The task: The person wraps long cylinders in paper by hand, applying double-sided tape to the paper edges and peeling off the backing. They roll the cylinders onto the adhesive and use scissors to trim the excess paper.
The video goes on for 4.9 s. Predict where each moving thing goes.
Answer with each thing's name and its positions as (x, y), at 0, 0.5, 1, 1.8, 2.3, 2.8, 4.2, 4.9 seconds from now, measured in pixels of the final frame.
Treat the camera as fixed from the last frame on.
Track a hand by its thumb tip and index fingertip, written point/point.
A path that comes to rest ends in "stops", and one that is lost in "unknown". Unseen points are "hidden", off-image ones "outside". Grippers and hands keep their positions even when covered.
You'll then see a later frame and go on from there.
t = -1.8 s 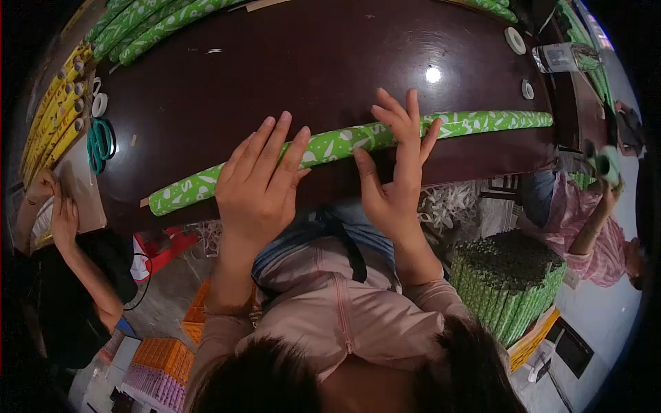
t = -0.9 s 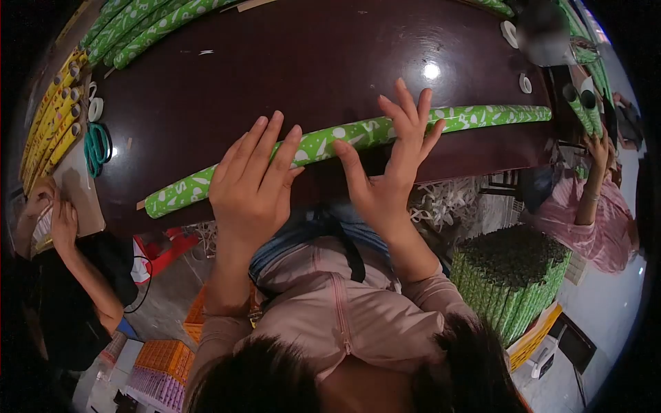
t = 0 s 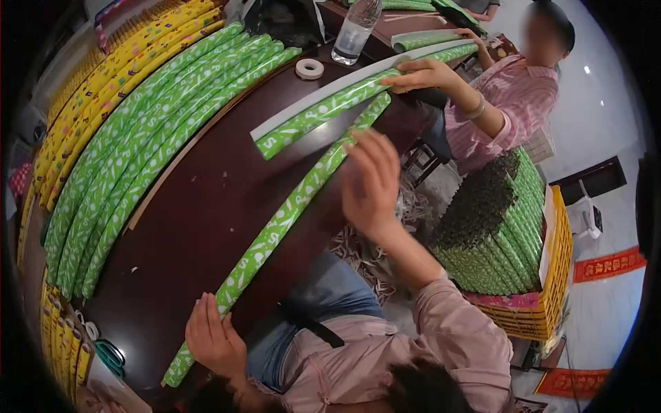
green patterned wrapped tube: (271, 235) (249, 264) (237, 281) (244, 272) (234, 284) (248, 267) (115, 130) hidden
green patterned tube with white paper flap: (374, 85) (311, 108) (168, 205) (162, 194) (170, 198) (170, 198) (171, 198) (175, 192)
left hand: (222, 314)/(208, 295) (226, 316)/(210, 296) (226, 316)/(211, 297) (225, 315)/(210, 296) (223, 312)/(202, 295) (210, 339)/(191, 319) (142, 269)/(126, 244) (134, 282)/(122, 263)
right hand: (351, 168)/(346, 142) (330, 109)/(306, 93) (155, 242)/(126, 243) (149, 248)/(121, 246) (278, 239)/(249, 214) (356, 156)/(342, 130) (199, 70)/(191, 56) (207, 179)/(186, 167)

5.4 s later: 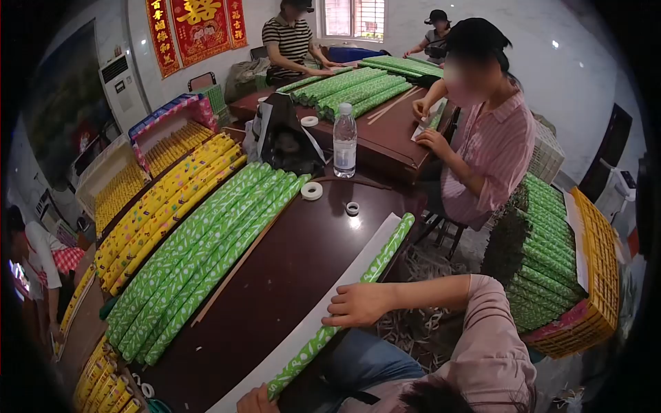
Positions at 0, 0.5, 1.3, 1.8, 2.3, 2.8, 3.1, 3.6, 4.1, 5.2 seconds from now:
green patterned tube with white paper flap: (325, 333) (318, 339) (328, 315) (305, 349) (285, 365) (272, 377) stops
small white tape roll: (352, 209) (352, 209) (343, 213) (284, 252) (218, 395) (229, 400) (231, 404) (233, 396) (237, 391) (241, 388)
left hand: (257, 372)/(246, 355) (282, 399)/(269, 382) (281, 369)/(280, 352) (270, 400)/(258, 383) (273, 392)/(262, 383) (226, 410)/(215, 408) outside/(225, 410) outside stops
right hand: (343, 326)/(326, 320) (343, 324)/(330, 312) (338, 221)/(344, 210) (292, 259)/(288, 250) (226, 397)/(227, 395) (235, 403)/(231, 398) (241, 405)/(233, 401) (240, 403)/(229, 399) (236, 399)/(232, 396) (238, 394)/(235, 391)

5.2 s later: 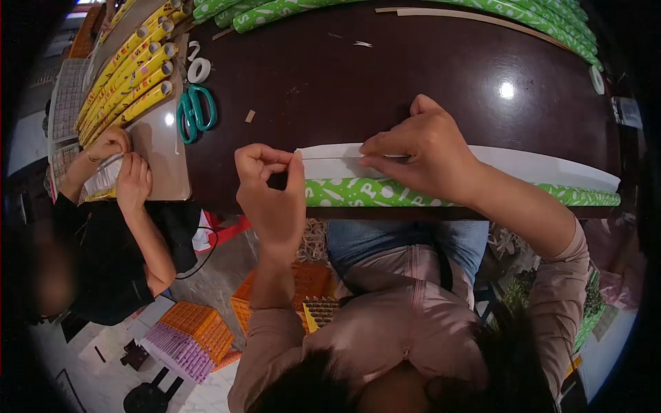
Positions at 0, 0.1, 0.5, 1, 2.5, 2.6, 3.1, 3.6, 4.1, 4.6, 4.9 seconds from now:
green patterned tube with white paper flap: (454, 193) (454, 193) (454, 193) (454, 193) (466, 190) (466, 191) (469, 193) (465, 194) (465, 192) (473, 192) (475, 191)
small white tape roll: (386, 157) (388, 157) (388, 157) (389, 156) (538, 155) (542, 156) (540, 159) (538, 160) (537, 157) (533, 157) (524, 155)
left hand: (297, 156)/(273, 152) (296, 156)/(274, 153) (297, 154)/(277, 153) (295, 152)/(280, 152) (358, 184)/(355, 146) (357, 183)/(354, 148) (358, 183)/(356, 149) (360, 183)/(357, 149) (380, 185)/(365, 146) (507, 200)/(498, 158) (494, 194)/(494, 157)
right hand: (371, 161)/(372, 154) (370, 161)/(371, 153) (373, 160)/(374, 155) (372, 161)/(376, 158) (519, 159)/(531, 149) (524, 159)/(536, 150) (521, 160)/(534, 159) (521, 159)/(534, 161) (517, 156)/(531, 158) (515, 153)/(529, 153) (506, 154)/(520, 148)

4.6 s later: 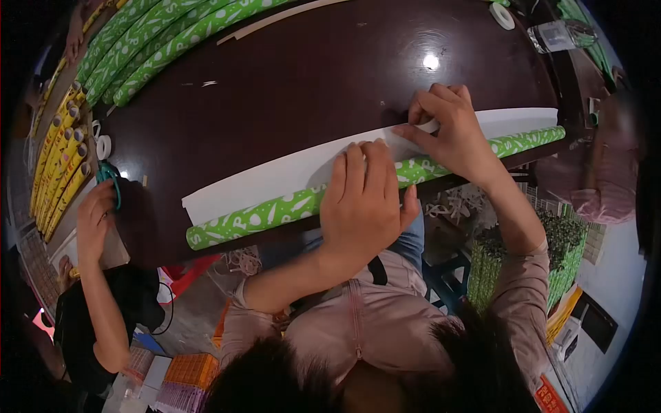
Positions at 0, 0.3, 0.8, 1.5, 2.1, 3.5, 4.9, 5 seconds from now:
green patterned tube with white paper flap: (367, 186) (366, 186) (357, 187) (390, 181) (391, 181) (392, 168) (412, 167) (412, 169)
small white tape roll: (427, 126) (415, 130) (417, 127) (526, 116) (525, 114) (517, 117) (563, 116) (574, 117)
left hand: (401, 184)/(376, 145) (380, 185)/(367, 146) (361, 180)/(349, 140) (365, 183)/(351, 141) (352, 183)/(343, 141) (477, 164)/(480, 126) (474, 161)/(486, 116) (476, 162)/(489, 116)
right hand: (403, 129)/(419, 124) (388, 136)/(402, 124) (397, 138)/(407, 118) (505, 121)/(517, 120) (502, 118)/(514, 120) (485, 119)/(496, 117) (537, 113)/(547, 115) (548, 110)/(554, 108)

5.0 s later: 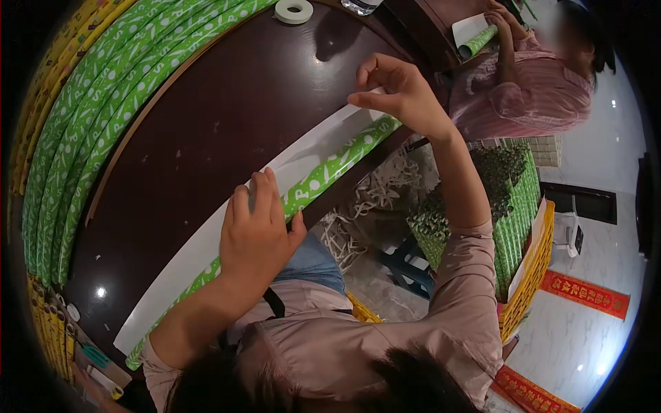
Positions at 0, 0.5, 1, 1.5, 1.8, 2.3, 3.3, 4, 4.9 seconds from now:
green patterned tube with white paper flap: (229, 258) (228, 258) (227, 257) (221, 254) (225, 250) (213, 264) (177, 277) (189, 252) (181, 273)
small white tape roll: (376, 93) (369, 97) (360, 105) (358, 105) (358, 104) (352, 106) (318, 104) stops
right hand: (350, 101)/(361, 91) (351, 105)/(355, 98) (347, 107)/(348, 100) (342, 108)/(345, 102) (342, 109)/(346, 100) (343, 107)/(348, 97) (256, 218)/(245, 173) (228, 247)/(212, 230) (98, 312)/(91, 299)

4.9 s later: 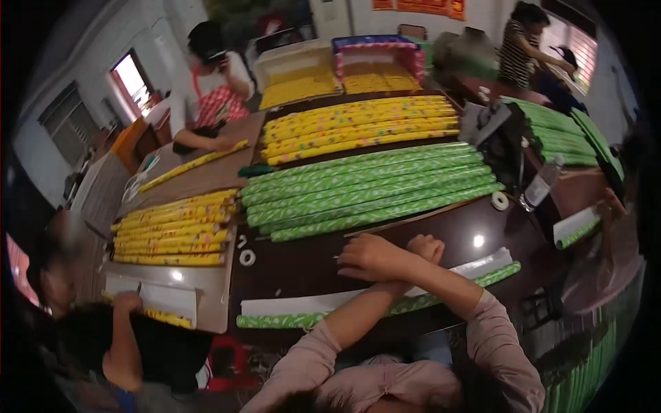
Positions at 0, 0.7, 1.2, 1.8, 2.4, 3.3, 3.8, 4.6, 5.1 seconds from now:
teal-handled scissors: (226, 288) (226, 288) (226, 288) (226, 288) (226, 288) (226, 288) (226, 288) (222, 283) (232, 257)
left hand: (440, 247)/(438, 249) (432, 246)/(431, 244) (433, 246)/(431, 244) (434, 248)/(433, 244) (435, 247)/(435, 241) (435, 245)/(433, 244) (437, 245)/(436, 243) (334, 297)/(330, 297) (373, 235)/(370, 232)
right hand: (342, 272)/(345, 263) (352, 267)/(353, 258) (352, 267)/(353, 258) (349, 266)/(349, 257) (324, 300)/(322, 293) (435, 306)/(436, 288) (429, 283)/(427, 276) (224, 295)/(225, 288) (255, 292)/(260, 289)

